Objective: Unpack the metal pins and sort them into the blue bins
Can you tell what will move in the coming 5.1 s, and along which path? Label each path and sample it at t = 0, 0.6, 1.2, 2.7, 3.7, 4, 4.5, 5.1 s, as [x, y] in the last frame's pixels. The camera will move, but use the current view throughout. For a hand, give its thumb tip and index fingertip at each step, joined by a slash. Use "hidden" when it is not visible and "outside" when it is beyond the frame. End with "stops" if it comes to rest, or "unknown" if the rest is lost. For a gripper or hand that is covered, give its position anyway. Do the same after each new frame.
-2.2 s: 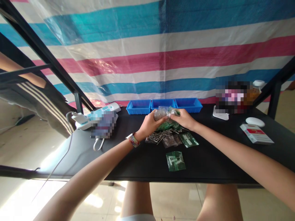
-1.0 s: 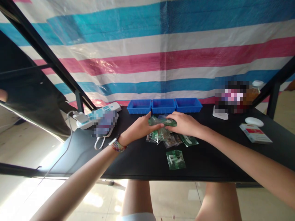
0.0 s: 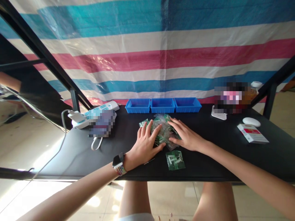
pile of small plastic pin packets: [162, 131] [161, 132] [158, 136] [163, 137] [159, 132] [159, 132] [162, 133] [161, 134]
left hand: [164, 144]/[161, 125] [160, 174]/[171, 151] [168, 162]/[178, 145] [159, 138]/[154, 121] [165, 144]/[172, 134] [166, 147]/[171, 132] [165, 151]/[168, 129] [175, 153]/[167, 125]
right hand: [170, 139]/[167, 122] [168, 126]/[164, 117] [159, 129]/[155, 129] [174, 145]/[167, 125] [173, 141]/[166, 129] [173, 141]/[167, 128] [176, 142]/[170, 128] [178, 139]/[170, 127]

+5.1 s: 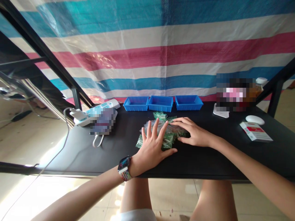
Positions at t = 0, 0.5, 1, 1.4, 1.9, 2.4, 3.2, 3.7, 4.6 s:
left hand: [175, 150]/[168, 123] [164, 157]/[172, 140] [177, 158]/[179, 138] [162, 131]/[166, 118] [153, 111]/[156, 104] [150, 111]/[157, 104] [146, 109]/[149, 100] [146, 110]/[150, 101] [147, 110]/[152, 103]
right hand: [179, 137]/[171, 125] [162, 118]/[156, 116] [162, 122]/[154, 123] [181, 108]/[174, 107] [184, 110]/[178, 104] stops

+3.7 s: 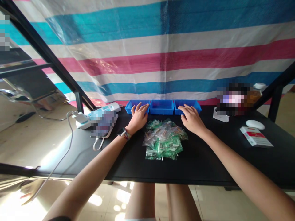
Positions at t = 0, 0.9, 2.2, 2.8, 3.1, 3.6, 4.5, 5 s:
small clear pin packet: hidden hidden [171, 125] [168, 120] [165, 123] [164, 122] hidden hidden
small clear pin packet: hidden hidden hidden hidden hidden hidden [156, 121] [163, 118]
left hand: [146, 114]/[150, 105] [147, 114]/[152, 106] [150, 117]/[157, 112] [163, 126]/[168, 120] [162, 122]/[162, 123] [162, 119]/[162, 118] [154, 121]/[158, 118] [163, 121]/[163, 111]
right hand: [183, 115]/[177, 109] [183, 114]/[178, 107] [175, 121]/[172, 122] [172, 118]/[170, 114] [172, 119]/[167, 122] [172, 126]/[165, 124] [186, 112]/[181, 109] [171, 125]/[164, 122]

